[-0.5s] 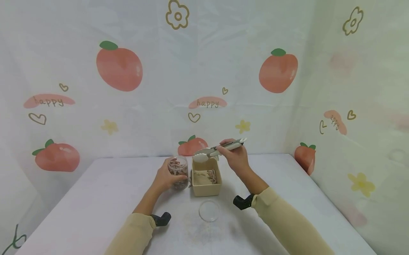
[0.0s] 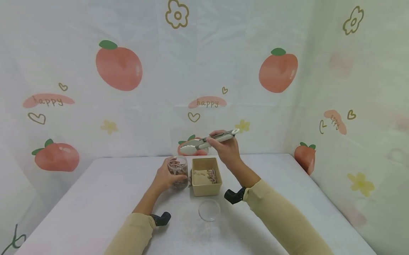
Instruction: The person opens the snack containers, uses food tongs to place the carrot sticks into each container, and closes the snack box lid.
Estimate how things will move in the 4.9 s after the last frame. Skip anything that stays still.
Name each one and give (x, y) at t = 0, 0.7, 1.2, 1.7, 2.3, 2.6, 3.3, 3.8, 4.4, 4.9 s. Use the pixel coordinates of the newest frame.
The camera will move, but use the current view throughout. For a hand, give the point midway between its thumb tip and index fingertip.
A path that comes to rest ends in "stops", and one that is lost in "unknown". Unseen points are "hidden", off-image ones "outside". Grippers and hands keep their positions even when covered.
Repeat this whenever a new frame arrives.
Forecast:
white and steel food tongs: (209, 141) (204, 143) (215, 144) (222, 150) (224, 158) (224, 159) (221, 161) (219, 159) (220, 159) (222, 156)
right hand: (207, 138) (203, 140) (213, 141) (221, 146) (221, 154) (220, 158) (217, 159) (216, 159) (217, 159) (220, 154)

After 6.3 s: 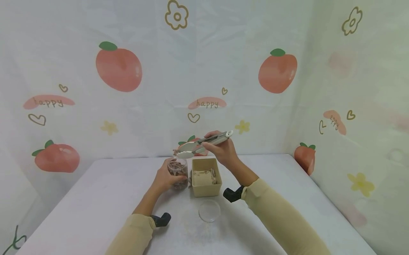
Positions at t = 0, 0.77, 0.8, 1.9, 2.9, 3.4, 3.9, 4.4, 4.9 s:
white and steel food tongs: (204, 144) (211, 143) (211, 143) (230, 152) (247, 154) (250, 159) (252, 164) (252, 171) (254, 176)
right hand: (202, 142) (209, 141) (210, 141) (229, 149) (249, 151) (252, 156) (257, 161) (264, 170) (265, 176)

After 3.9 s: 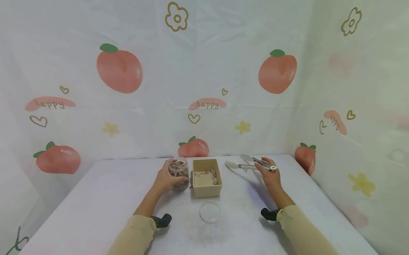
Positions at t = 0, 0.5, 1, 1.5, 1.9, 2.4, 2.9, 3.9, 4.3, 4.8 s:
white and steel food tongs: (252, 164) (252, 171) (255, 176) stops
right hand: (258, 161) (264, 170) (265, 176) (266, 180) (268, 178) (263, 171) (246, 171) (211, 194) (204, 205) (205, 215)

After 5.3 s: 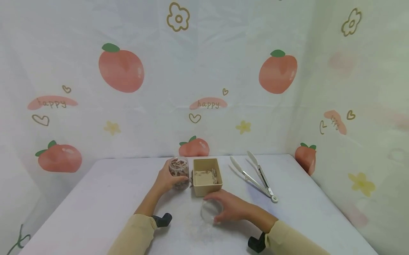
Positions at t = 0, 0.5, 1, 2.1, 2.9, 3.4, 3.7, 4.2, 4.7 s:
clear round lid: (211, 211) (212, 198) (202, 177) (182, 165) (179, 166) stops
right hand: (207, 212) (207, 201) (194, 179) (178, 168) (175, 171) stops

